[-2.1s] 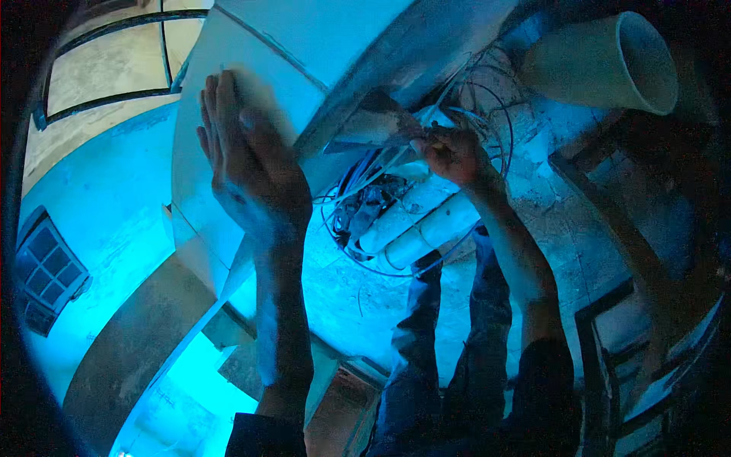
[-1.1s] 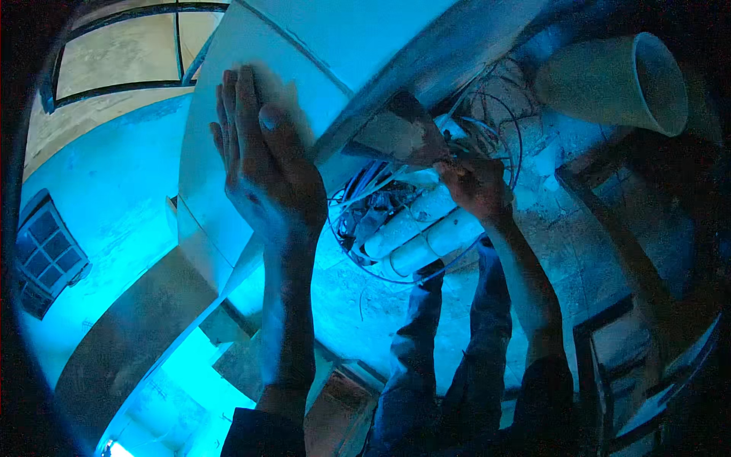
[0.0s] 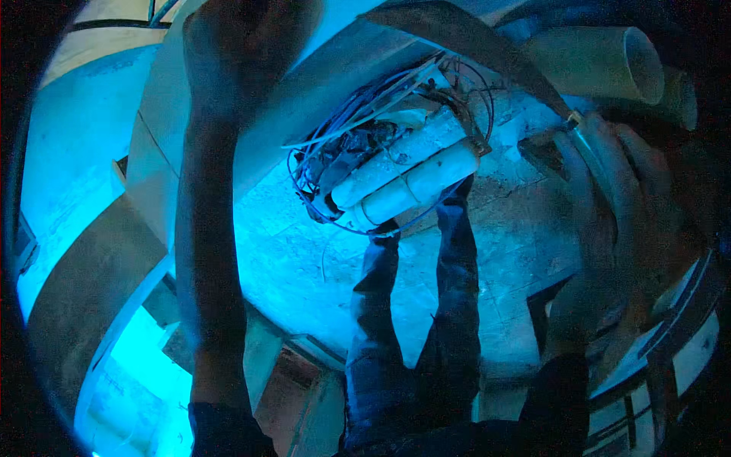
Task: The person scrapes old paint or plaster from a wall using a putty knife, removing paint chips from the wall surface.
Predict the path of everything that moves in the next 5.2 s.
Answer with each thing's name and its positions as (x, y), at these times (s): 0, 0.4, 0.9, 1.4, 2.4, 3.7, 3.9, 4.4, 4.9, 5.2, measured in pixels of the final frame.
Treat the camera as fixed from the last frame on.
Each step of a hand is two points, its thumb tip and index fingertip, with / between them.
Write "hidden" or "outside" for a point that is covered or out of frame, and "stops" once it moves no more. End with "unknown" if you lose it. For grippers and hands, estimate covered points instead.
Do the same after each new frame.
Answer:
metal putty knife: (520, 71) (535, 63) (422, 47) (531, 85) (478, 50) (439, 68) (438, 64) (445, 67) (407, 150) (444, 109)
left hand: outside outside outside outside outside outside outside outside (165, 18)/outside (162, 21)/outside
right hand: (554, 140)/(575, 111) (583, 146)/(595, 108) (477, 114)/(465, 86) (575, 153)/(589, 132) (525, 84)/(534, 70) (485, 100)/(482, 94) (486, 94)/(484, 89) (494, 92)/(493, 81) (463, 170)/(470, 158) (477, 140)/(477, 152)

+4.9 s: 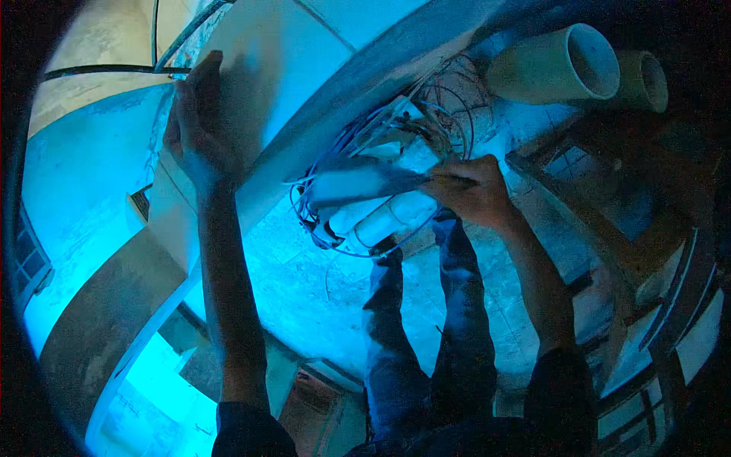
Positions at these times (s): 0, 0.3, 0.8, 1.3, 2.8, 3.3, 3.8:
metal putty knife: (379, 181) (418, 138) (386, 107) (387, 102) (397, 102) (407, 104) (412, 101)
left hand: (176, 91)/(205, 59) (174, 93)/(207, 57) (161, 98)/(203, 57) (148, 106)/(199, 57) (141, 148)/(207, 78) (134, 144)/(199, 78) (124, 156)/(199, 72)
right hand: (428, 193)/(435, 182) (449, 163)/(453, 173) (416, 129)/(415, 128) (418, 120)/(420, 127) (421, 125)/(425, 123) (429, 118)/(435, 125) (424, 120)/(423, 135)

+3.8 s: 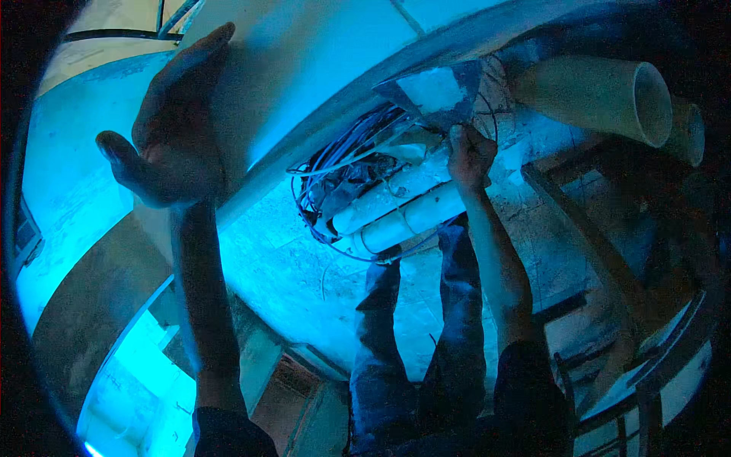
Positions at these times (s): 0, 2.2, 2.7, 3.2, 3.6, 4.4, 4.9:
metal putty knife: (443, 103) (398, 124) (516, 88) (414, 132) (413, 118) (407, 118) (407, 113)
right hand: (454, 127)/(450, 142) (392, 157)/(375, 191) (470, 130)/(430, 158) (399, 165)/(394, 191) (401, 153)/(394, 182) (393, 154)/(390, 184) (388, 152)/(388, 181)

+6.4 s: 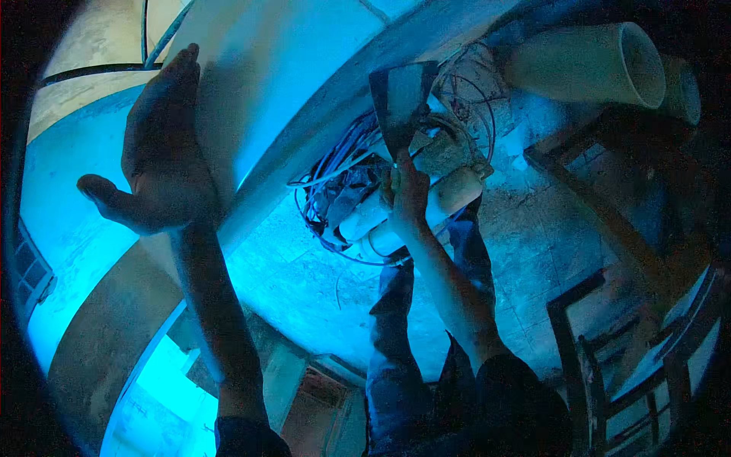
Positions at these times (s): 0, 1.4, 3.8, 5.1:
metal putty knife: (401, 113) (447, 110) (466, 212) (233, 391)
right hand: (396, 150)/(386, 181) (440, 157)/(412, 184) (489, 229)/(491, 239) (237, 397)/(246, 389)

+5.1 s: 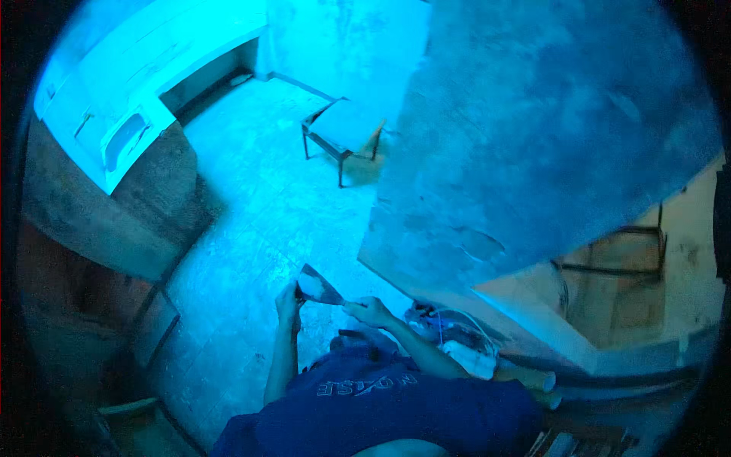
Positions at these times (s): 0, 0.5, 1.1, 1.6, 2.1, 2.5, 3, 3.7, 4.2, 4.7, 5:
metal putty knife: (326, 292) (315, 200) (336, 145) (347, 133) (411, 124) (441, 133) (471, 119) (499, 126) (518, 121) (521, 105) (526, 108)
left hand: (290, 282)/(299, 291) (291, 187)/(296, 193) (323, 129)/(324, 134) (340, 116)/(332, 119) (401, 101)/(396, 105) (437, 107)/(432, 110) (479, 98)/(475, 101) (506, 98)/(504, 102) (521, 46)/(518, 47) stops
right hand: (345, 308)/(352, 316) (330, 214)/(339, 224) (341, 157)/(344, 167) (348, 142)/(352, 151) (419, 132)/(420, 141) (444, 138)/(445, 153) (461, 116)/(461, 125) (492, 124)/(502, 132) (518, 122)/(519, 127) (521, 108)/(524, 111) (525, 108)/(526, 113)

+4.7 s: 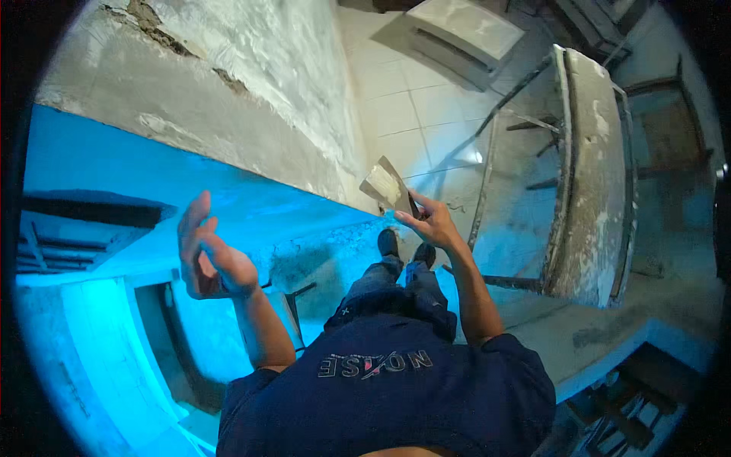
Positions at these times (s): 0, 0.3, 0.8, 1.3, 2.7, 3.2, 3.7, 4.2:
metal putty knife: (392, 192) (407, 187) (372, 153) (357, 87) outside outside outside hidden
left hand: (201, 237)/(206, 216) (205, 234)/(210, 199) (228, 254)/(211, 207) (221, 260)/(186, 275) (203, 239)/(183, 286) (205, 249)/(189, 293) (195, 238)/(184, 283) (182, 242)/(173, 285)
right hand: (400, 217)/(407, 189) (406, 215)/(415, 193) (374, 182)/(382, 161) (367, 103)/(366, 93) outside outside outside unknown

